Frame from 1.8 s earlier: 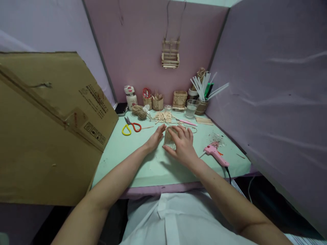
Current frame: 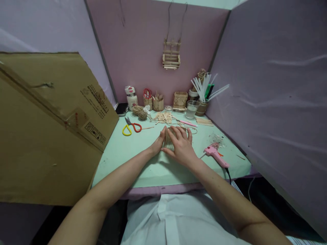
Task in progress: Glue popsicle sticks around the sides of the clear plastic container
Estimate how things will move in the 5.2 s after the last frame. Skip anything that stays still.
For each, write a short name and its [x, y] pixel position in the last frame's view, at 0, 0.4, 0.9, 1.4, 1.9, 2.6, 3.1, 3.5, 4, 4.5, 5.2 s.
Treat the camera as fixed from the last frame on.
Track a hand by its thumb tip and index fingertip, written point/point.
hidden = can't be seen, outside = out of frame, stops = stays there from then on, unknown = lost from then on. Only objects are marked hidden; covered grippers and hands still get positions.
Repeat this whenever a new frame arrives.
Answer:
clear plastic container partly covered with popsicle sticks: [172, 139] [172, 139] [172, 140] [175, 142] [175, 142] [175, 142] [175, 142] [175, 142] [175, 142] [175, 144] [175, 147]
wooden popsicle stick: hidden hidden hidden hidden hidden [203, 122] [199, 122] [164, 156] [155, 156] stops
left hand: [162, 130]/[170, 125] [164, 132]/[169, 125] [164, 132]/[168, 125] [156, 126]/[160, 125] [161, 127]/[163, 130] [162, 129]/[163, 130] [159, 129]/[159, 128] [159, 150]/[157, 150] [148, 153]/[147, 151] stops
right hand: [163, 147]/[167, 129] [168, 146]/[165, 130] [169, 146]/[166, 130] [190, 133]/[194, 117] [212, 123]/[213, 122] [205, 125]/[206, 122] [201, 129]/[200, 131] [170, 159]/[168, 163] [176, 149]/[193, 133] [178, 148]/[192, 133] [195, 152]/[205, 135]

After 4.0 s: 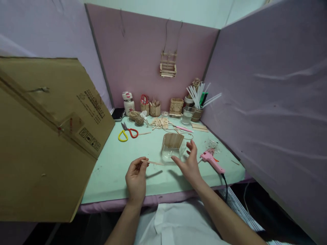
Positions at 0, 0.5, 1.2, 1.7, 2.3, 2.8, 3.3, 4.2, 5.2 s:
pink hot glue gun: [211, 160] [211, 160] [211, 160] [209, 158] [216, 161] [177, 177] [176, 177] [187, 168] [175, 175]
wooden popsicle stick: [153, 163] [153, 163] [152, 164] [152, 163] [151, 170] [152, 174] [151, 174] [151, 175] [145, 170]
left hand: [145, 160]/[144, 158] [145, 159]/[143, 158] [146, 160]/[143, 158] [147, 161]/[145, 160] [146, 174]/[145, 171] [147, 177]/[148, 175] [147, 177]/[147, 175] [163, 193]/[168, 186] [135, 171]/[138, 165]
right hand: [174, 155]/[190, 139] [176, 154]/[189, 139] [193, 158]/[202, 141] [206, 162]/[214, 160] [219, 166]/[208, 165] [183, 178]/[174, 183] [182, 177]/[174, 186] [194, 169]/[183, 174] [180, 175]/[171, 183]

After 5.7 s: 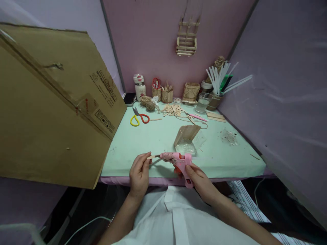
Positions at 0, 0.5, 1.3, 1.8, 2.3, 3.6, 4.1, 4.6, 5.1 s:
pink hot glue gun: [181, 163] [181, 164] [181, 163] [182, 163] [184, 162] [187, 160] [225, 155] [228, 147] [226, 147]
wooden popsicle stick: [155, 157] [155, 157] [156, 156] [156, 156] [157, 156] [158, 156] [158, 155] [164, 146] [174, 145]
left hand: [148, 159]/[151, 153] [149, 159]/[153, 154] [149, 159]/[153, 154] [149, 159]/[153, 154] [149, 159]/[153, 154] [149, 159]/[153, 154] [149, 158]/[152, 153] [158, 145]/[161, 141] [171, 141]/[175, 137]
right hand: [185, 164]/[174, 170] [184, 165]/[174, 171] [184, 165]/[176, 171] [185, 164]/[176, 169] [186, 163]/[178, 168] [188, 160]/[185, 169] [221, 156]/[211, 160] [224, 149]/[230, 149] [221, 151]/[229, 148]

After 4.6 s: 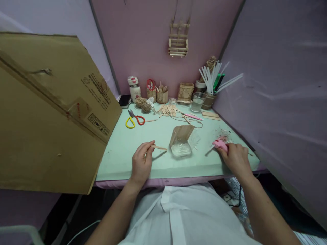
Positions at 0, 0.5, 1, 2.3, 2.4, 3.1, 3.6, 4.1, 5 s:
wooden popsicle stick: [159, 148] [168, 146] [169, 144] [174, 140] [173, 140] hidden hidden hidden hidden
left hand: [152, 147]/[155, 142] [165, 142]/[170, 138] [167, 140]/[172, 136] [173, 141]/[175, 142] [172, 141]/[175, 142] [166, 149]/[168, 133] [172, 153]/[178, 136] [177, 155]/[178, 136] [179, 154]/[183, 129]
right hand: [219, 147]/[225, 147] [216, 149]/[223, 146] [215, 146]/[227, 139] [176, 141]/[177, 137] [176, 140]/[177, 136] [183, 144]/[200, 127] [180, 154]/[204, 137] [177, 151]/[202, 131] [177, 150]/[201, 130]

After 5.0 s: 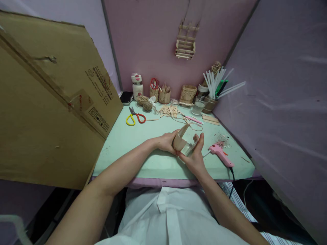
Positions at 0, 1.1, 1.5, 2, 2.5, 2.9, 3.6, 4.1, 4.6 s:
left hand: [178, 156]/[183, 130] [178, 156]/[183, 134] [178, 157]/[184, 131] [184, 147]/[187, 127] [183, 147]/[188, 127] [184, 146]/[187, 128] [178, 157]/[185, 132] [172, 148]/[176, 130] [169, 144]/[171, 128]
right hand: [176, 150]/[202, 133] [183, 141]/[203, 131] [185, 145]/[203, 133] [189, 142]/[201, 132] [188, 141]/[201, 132] [187, 141]/[200, 133] [180, 150]/[200, 133] [182, 150]/[202, 134] [223, 123]/[222, 119]

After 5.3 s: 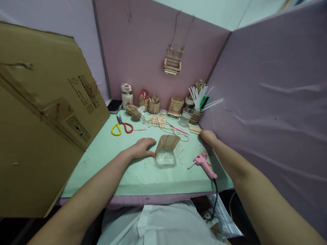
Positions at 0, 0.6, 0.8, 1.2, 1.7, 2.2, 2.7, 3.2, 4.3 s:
pink hot glue gun: [204, 164] [204, 164] [204, 164] [204, 164] [204, 164] [204, 164] [204, 163] [184, 180] [169, 180]
wooden popsicle stick: [196, 133] [206, 132] [166, 161] [158, 163] [158, 163] [149, 165] [147, 164] [147, 169] [144, 171]
left hand: [156, 156]/[157, 143] [153, 143]/[154, 136] [146, 137]/[146, 139] [155, 158]/[153, 155] [157, 159]/[153, 156] [143, 163]/[141, 161] [142, 164]/[140, 162] [139, 172]/[139, 172] [140, 173]/[140, 172]
right hand: [198, 136]/[199, 133] [205, 142]/[204, 141] [173, 168]/[172, 171] [164, 169]/[162, 172] [163, 169]/[161, 171] [202, 162]/[206, 158] [200, 163]/[203, 163] [187, 182]/[177, 185] [172, 181]/[164, 187]

